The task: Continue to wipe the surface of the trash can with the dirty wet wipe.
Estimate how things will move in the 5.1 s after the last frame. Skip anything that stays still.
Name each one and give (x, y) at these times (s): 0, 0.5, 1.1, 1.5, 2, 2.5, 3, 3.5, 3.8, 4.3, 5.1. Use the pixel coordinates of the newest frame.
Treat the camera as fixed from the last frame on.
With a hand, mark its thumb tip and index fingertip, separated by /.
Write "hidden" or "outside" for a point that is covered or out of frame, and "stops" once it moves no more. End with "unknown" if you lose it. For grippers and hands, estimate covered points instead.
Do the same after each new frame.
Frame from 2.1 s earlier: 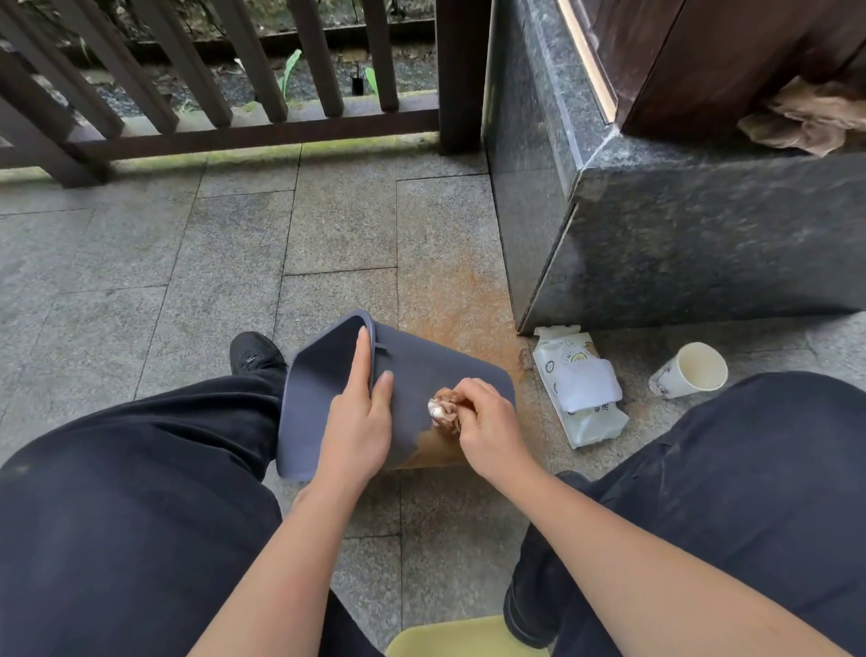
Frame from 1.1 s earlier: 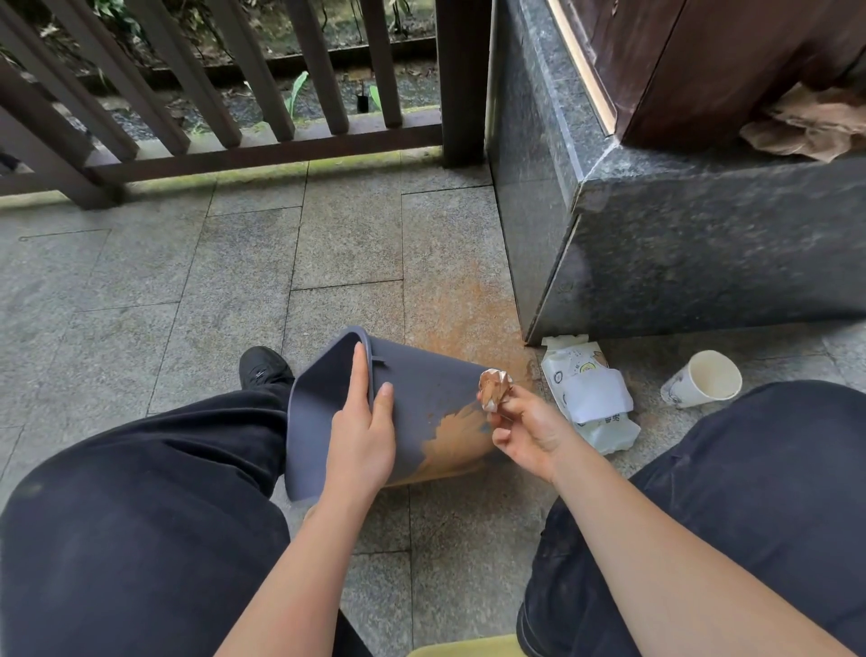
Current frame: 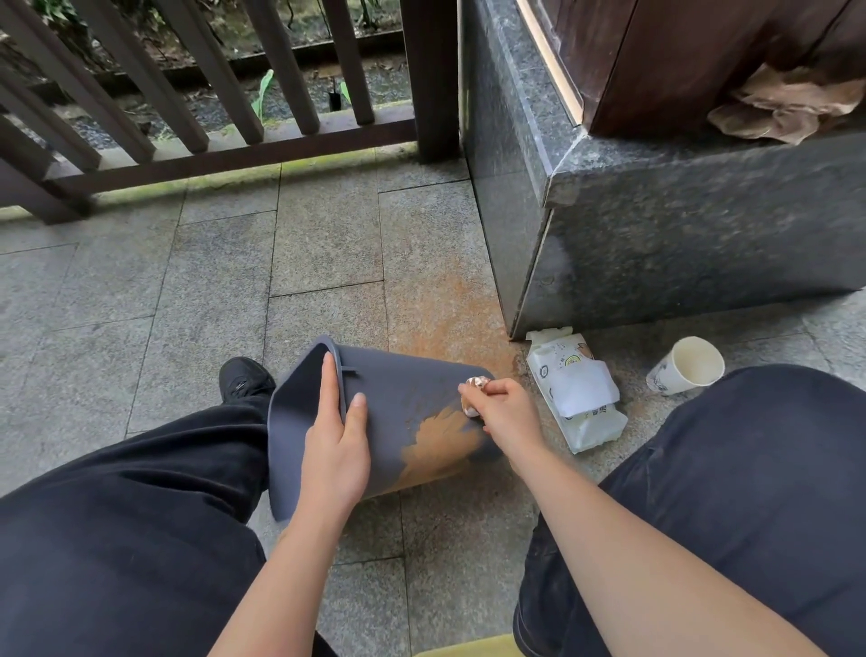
crumpled brown-stained wet wipe: (474, 394) (490, 390) (441, 380) (474, 365) (408, 381) (479, 373) (476, 381) (373, 404) (500, 385) (447, 377) (445, 389)
right hand: (462, 383)/(478, 389) (485, 385)/(488, 393) (431, 390)/(434, 384) (466, 373)/(469, 364) (406, 391)/(403, 375) (473, 386)/(474, 374) (474, 387)/(470, 386) (377, 410)/(377, 403) (496, 394)/(497, 391) (439, 385)/(440, 383) (447, 397)/(441, 394)

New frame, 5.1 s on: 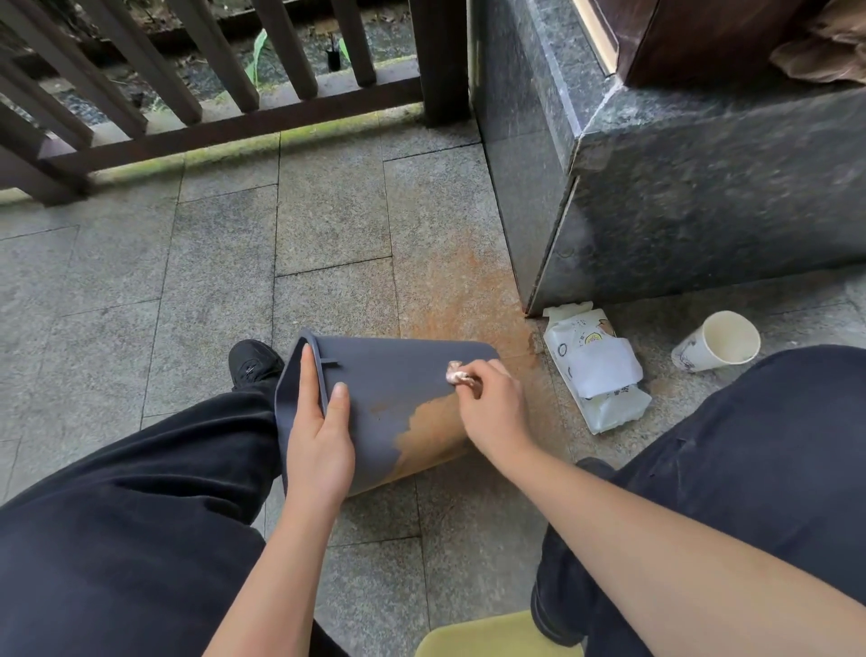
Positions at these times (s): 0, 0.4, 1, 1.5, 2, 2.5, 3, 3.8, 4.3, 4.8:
gray plastic trash can: (382, 413) (386, 407) (388, 409) (389, 411) (387, 411) (376, 460) (370, 462) (366, 456) stops
crumpled brown-stained wet wipe: (460, 375) (358, 454) (422, 411) (500, 386) (415, 423) (493, 393) (492, 387) (386, 388) (442, 374) (349, 373)
right hand: (461, 384)/(455, 381) (376, 459)/(359, 452) (437, 422)/(425, 420) (508, 397)/(494, 394) (426, 436)/(415, 432) (496, 402)/(488, 401) (496, 393)/(488, 394) (395, 399)/(384, 385) (445, 383)/(441, 377) (360, 394)/(349, 387)

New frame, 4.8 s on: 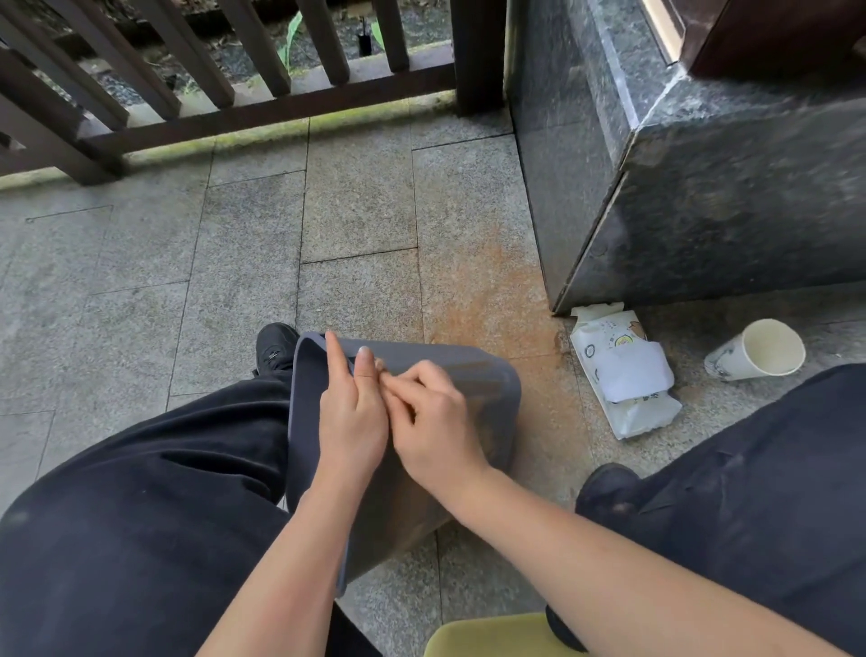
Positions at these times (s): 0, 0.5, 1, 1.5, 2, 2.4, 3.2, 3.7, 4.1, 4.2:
gray plastic trash can: (398, 447) (402, 442) (406, 436) (408, 436) (404, 434) (405, 430) (387, 447) (399, 447) stops
crumpled brown-stained wet wipe: (379, 366) (495, 358) (426, 352) (483, 359) (461, 361) (480, 250) (494, 378) (444, 395) (517, 381) (510, 383)
right hand: (390, 388)/(378, 379) (505, 354)/(491, 352) (437, 351)/(425, 345) (501, 360)/(481, 359) (470, 361)/(455, 361) (489, 244)/(472, 246) (505, 380)/(504, 400) (465, 397)/(444, 392) (526, 371)/(513, 369) (521, 375)/(507, 377)

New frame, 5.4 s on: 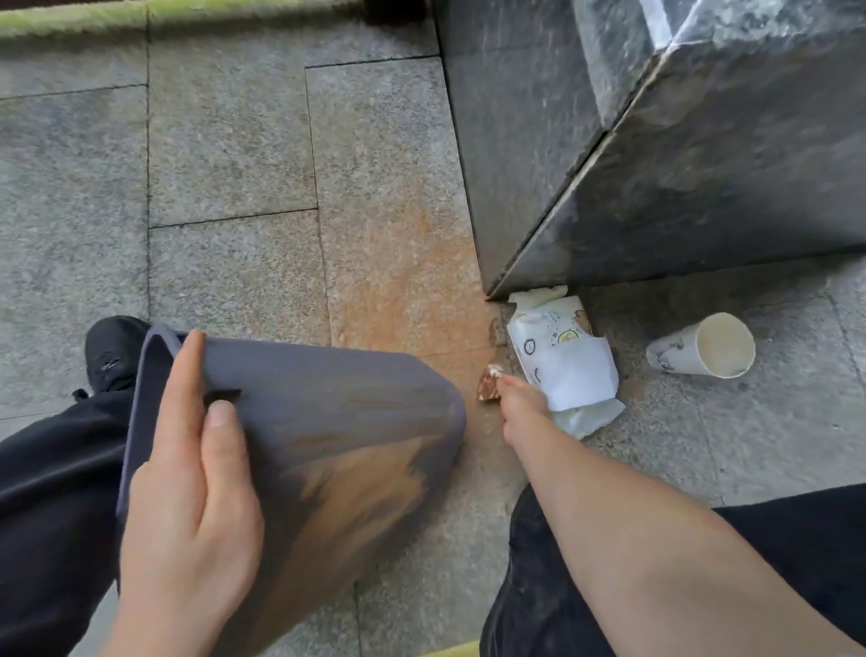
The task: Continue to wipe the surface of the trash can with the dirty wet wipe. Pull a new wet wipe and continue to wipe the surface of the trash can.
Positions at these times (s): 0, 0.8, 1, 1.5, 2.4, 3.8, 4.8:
gray plastic trash can: (284, 467) (307, 491) (298, 501) (293, 527) (311, 495) (296, 568) (292, 566)
white wet wipe: (579, 371) (590, 370) (582, 367) (591, 375) (598, 355) (718, 360) (691, 358)
left hand: (222, 404)/(208, 325) (301, 401)/(284, 322) (283, 403)/(262, 320) (286, 427)/(267, 336) (312, 404)/(291, 318) (327, 436)/(315, 351) (316, 434)/(303, 355)
right hand: (498, 378)/(497, 375) (578, 364)/(595, 400) (594, 370)/(594, 396) (601, 400)/(627, 395) (604, 347)/(595, 361) (854, 262)/(821, 287) (831, 294)/(815, 299)

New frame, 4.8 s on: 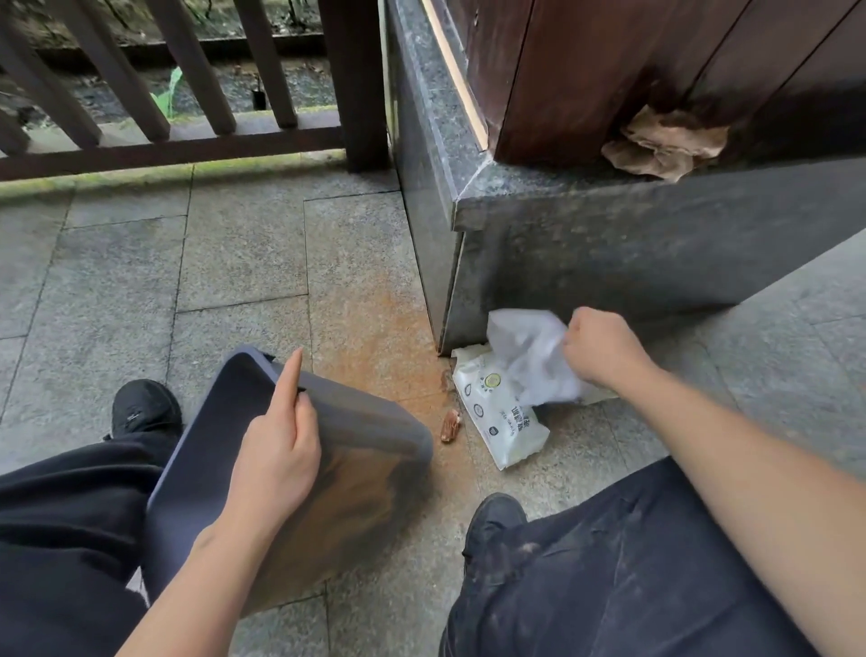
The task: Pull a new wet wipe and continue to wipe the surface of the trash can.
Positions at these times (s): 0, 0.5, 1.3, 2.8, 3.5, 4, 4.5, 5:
gray plastic trash can: (284, 477) (284, 475) (273, 486) (244, 497) (246, 481) (247, 477) (243, 490) (249, 481)
white wet wipe: (533, 352) (558, 308) (468, 353) (269, 403) (255, 399) (224, 399) (305, 399) (222, 390)
left hand: (303, 396)/(298, 348) (308, 402)/(301, 352) (279, 415)/(278, 365) (193, 440)/(183, 398) (200, 447)/(193, 394) (211, 433)/(208, 391) (195, 439)/(191, 397) (206, 413)/(205, 375)
right hand: (592, 307)/(592, 313) (629, 219)/(627, 230) (512, 317)/(495, 320) (283, 435)/(263, 410) (286, 426)/(268, 408) (251, 421)/(221, 379) (333, 414)/(311, 399) (247, 415)/(234, 390)

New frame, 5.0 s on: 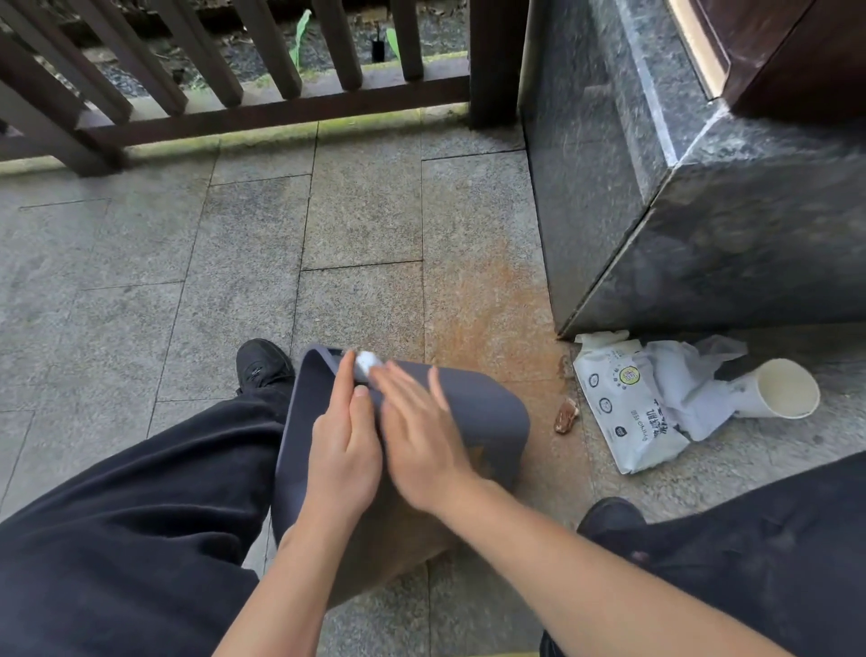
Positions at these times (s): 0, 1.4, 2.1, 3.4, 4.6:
white wet wipe: (367, 366) (461, 350) (377, 353) (361, 334) (511, 400)
left hand: (357, 390)/(351, 348) (343, 407)/(312, 376) unknown
right hand: (392, 395)/(375, 366) (482, 357)/(467, 346) (381, 419)/(386, 368) (384, 371)/(372, 339) (512, 398)/(509, 385)

